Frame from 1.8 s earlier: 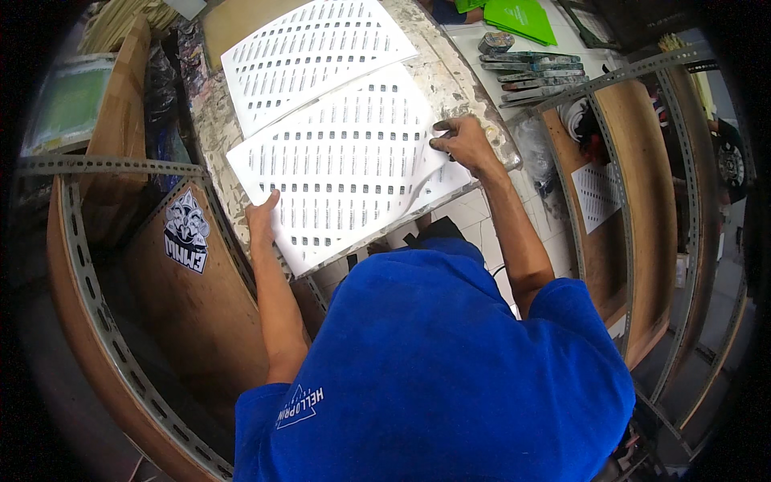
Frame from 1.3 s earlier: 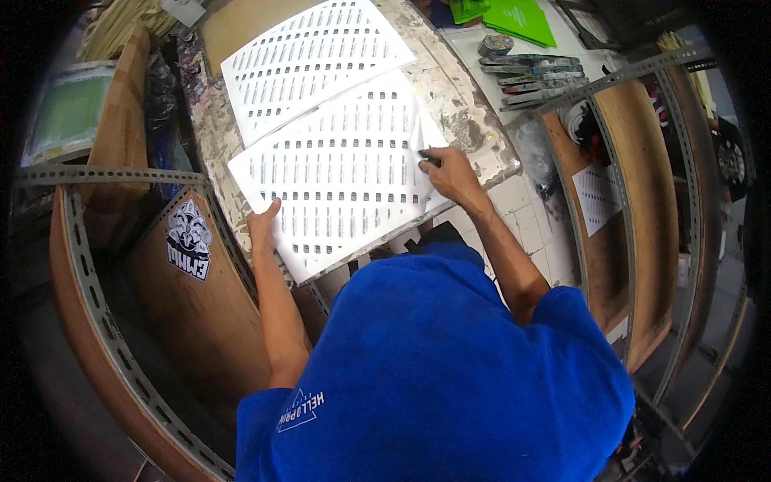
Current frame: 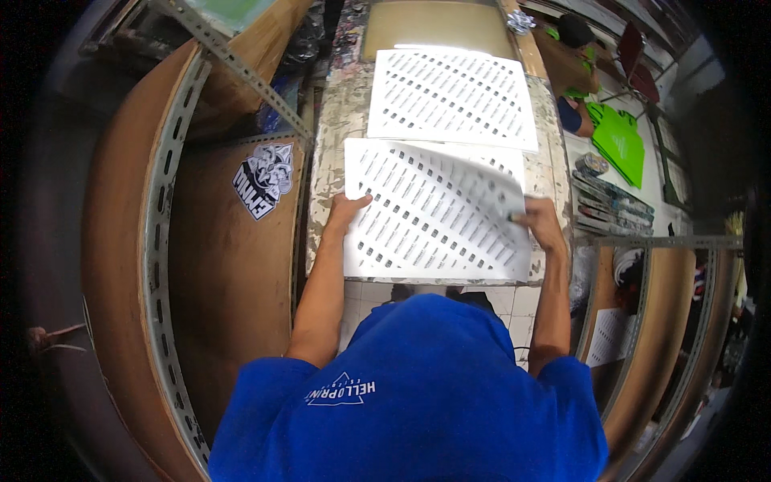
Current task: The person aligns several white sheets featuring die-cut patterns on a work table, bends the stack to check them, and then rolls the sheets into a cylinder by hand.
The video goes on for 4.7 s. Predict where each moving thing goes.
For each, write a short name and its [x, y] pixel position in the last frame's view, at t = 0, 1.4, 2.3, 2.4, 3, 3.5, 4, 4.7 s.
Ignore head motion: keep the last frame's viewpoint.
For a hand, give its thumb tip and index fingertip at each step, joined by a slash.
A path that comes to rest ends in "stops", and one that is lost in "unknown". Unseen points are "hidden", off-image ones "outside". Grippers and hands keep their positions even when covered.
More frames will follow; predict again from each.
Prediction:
stack of white patterned sheets: [436, 211] [435, 208] [452, 145] [455, 147] [455, 143] [458, 143] [457, 196] [454, 200]
left hand: [370, 198]/[365, 193] [366, 201]/[359, 192] [359, 180]/[353, 168] [363, 183]/[351, 166] [370, 178]/[351, 158] [368, 173]/[355, 162] [386, 184]/[381, 182] [377, 185]/[375, 179]
right hand: [512, 220]/[507, 207] [513, 186]/[516, 173] [544, 215]/[550, 204] [538, 216]/[545, 206] [534, 206]/[538, 198] [539, 200]/[540, 193] [526, 191]/[524, 185] [533, 213]/[532, 199]

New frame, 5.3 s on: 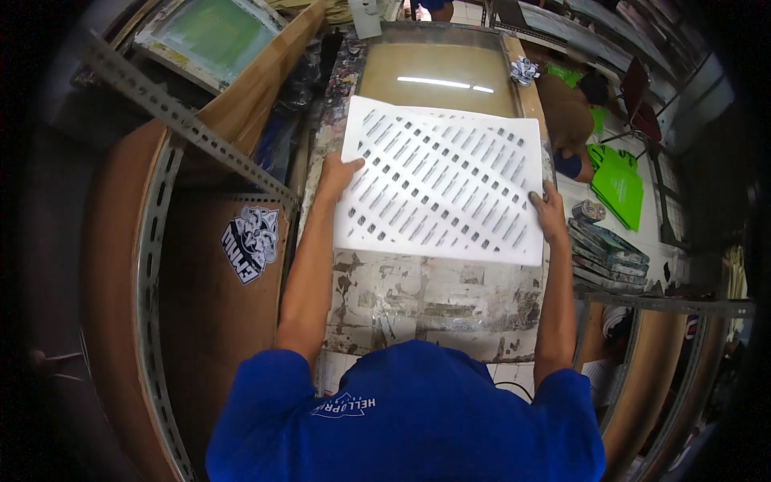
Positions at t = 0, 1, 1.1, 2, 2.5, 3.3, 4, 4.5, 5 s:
stack of white patterned sheets: [440, 187] [439, 170] [438, 170] [441, 165] stops
left hand: [362, 163]/[362, 157] [379, 148]/[377, 146] [379, 148]/[376, 145] [375, 194]/[349, 175] [387, 212]/[356, 173] [387, 199]/[352, 175] [376, 215]/[357, 182] [375, 214]/[355, 181] [402, 210]/[382, 192]
right hand: [529, 195]/[531, 181] [523, 177]/[522, 171] [522, 176]/[521, 171] [516, 227]/[531, 194] stops

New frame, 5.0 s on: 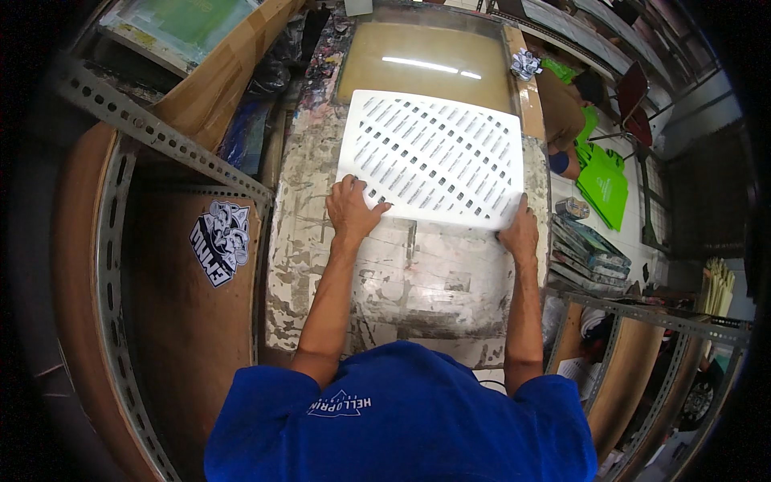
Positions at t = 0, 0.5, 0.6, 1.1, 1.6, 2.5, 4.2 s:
left hand: [385, 207]/[364, 186] [384, 211]/[363, 189] [386, 211]/[365, 188] [384, 211]/[362, 189] [364, 188]/[343, 173] [358, 151]/[343, 158] [354, 156]/[345, 159]
right hand: [505, 229]/[526, 196] [406, 170]/[379, 157] [409, 157]/[384, 150] [489, 119]/[473, 114] [498, 182]/[525, 176] [504, 169]/[520, 175] [504, 171]/[519, 173]

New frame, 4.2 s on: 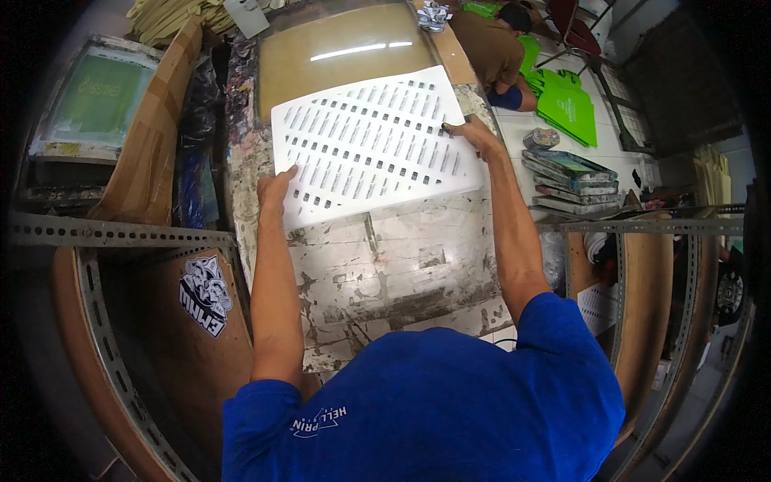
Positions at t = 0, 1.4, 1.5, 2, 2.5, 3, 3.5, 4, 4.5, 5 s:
left hand: [295, 170]/[290, 175] [323, 178]/[294, 177] [385, 200]/[368, 195] [310, 204]/[318, 195] [285, 173]/[292, 180] [303, 174]/[292, 163] [347, 160]/[328, 143] [352, 158]/[332, 138] [366, 164]/[336, 145] [335, 150]/[319, 152]
right hand: [445, 129]/[464, 125] [461, 142]/[462, 144] [460, 139]/[461, 139] [465, 139]/[460, 135] [459, 148]/[463, 139] [456, 147]/[462, 133] [421, 145]/[433, 119] [408, 147]/[419, 120] [389, 161]/[411, 130] [405, 132]/[417, 123]

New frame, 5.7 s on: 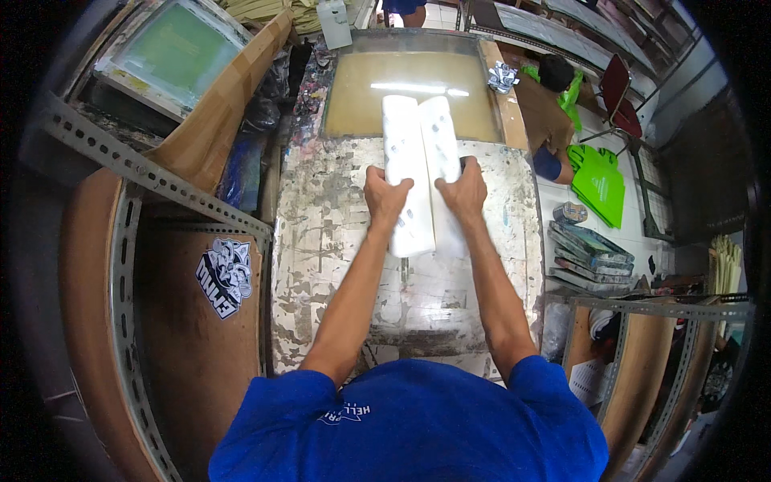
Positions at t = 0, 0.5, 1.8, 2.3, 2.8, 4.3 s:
stack of white patterned sheets: [424, 175] [427, 224] [427, 265] [421, 245] [404, 234] [416, 262]
left hand: [408, 181]/[387, 178] [417, 266]/[384, 261] [487, 240]/[460, 175] [481, 224]/[447, 158] [458, 273]/[370, 259] [485, 277]/[472, 186]
right hand: [442, 180]/[463, 165] [424, 259]/[454, 234] [399, 280]/[450, 232] [399, 278]/[450, 234] [407, 269]/[429, 241] [383, 277]/[455, 251]

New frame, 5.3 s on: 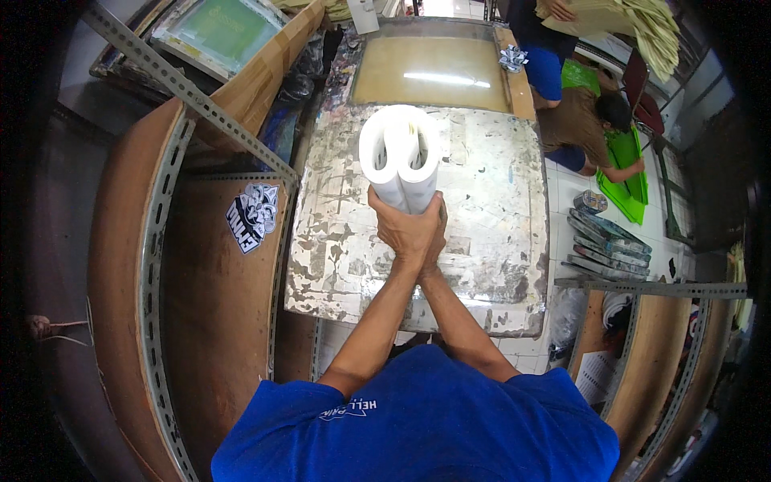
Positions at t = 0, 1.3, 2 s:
stack of white patterned sheets: [401, 163] [372, 202] [357, 292]
left hand: [437, 197]/[371, 186] [346, 205]/[346, 192] [318, 300]/[331, 280]
right hand: [401, 221]/[436, 199] [504, 260]/[531, 232] [537, 312]/[561, 299]

